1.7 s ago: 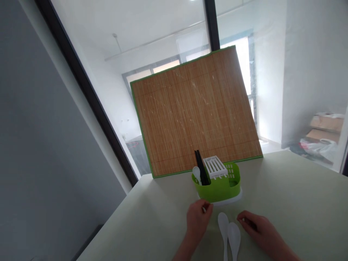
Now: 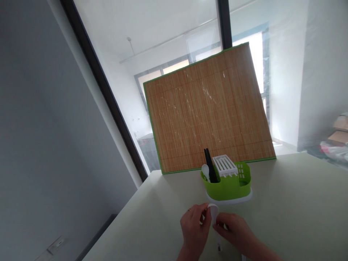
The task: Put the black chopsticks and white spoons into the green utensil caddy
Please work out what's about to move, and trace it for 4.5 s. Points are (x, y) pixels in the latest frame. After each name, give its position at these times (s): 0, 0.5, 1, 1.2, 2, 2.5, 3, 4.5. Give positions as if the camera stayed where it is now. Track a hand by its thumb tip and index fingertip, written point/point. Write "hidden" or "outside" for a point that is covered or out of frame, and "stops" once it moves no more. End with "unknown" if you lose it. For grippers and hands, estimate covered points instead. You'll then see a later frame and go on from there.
white plastic spoon: (214, 217) (197, 173) (207, 169) (208, 172) (207, 172) (207, 172) (207, 172) hidden
white plastic spoon: (244, 257) (244, 257) (244, 257) (244, 257) (243, 226) (232, 212) (231, 209) (207, 172)
left hand: (208, 210)/(209, 208) (187, 169)/(185, 168) (201, 161)/(200, 165) (202, 166)/(201, 170) (223, 206)/(225, 204) (225, 213)/(227, 206) (220, 209)/(223, 208) (208, 189)/(207, 194)
right hand: (217, 226)/(219, 231) (239, 211)/(235, 209) (244, 218)/(242, 221) (244, 218)/(242, 223) (241, 219)/(244, 228) (237, 207)/(232, 201) (241, 218)/(234, 204) (244, 211)/(241, 200)

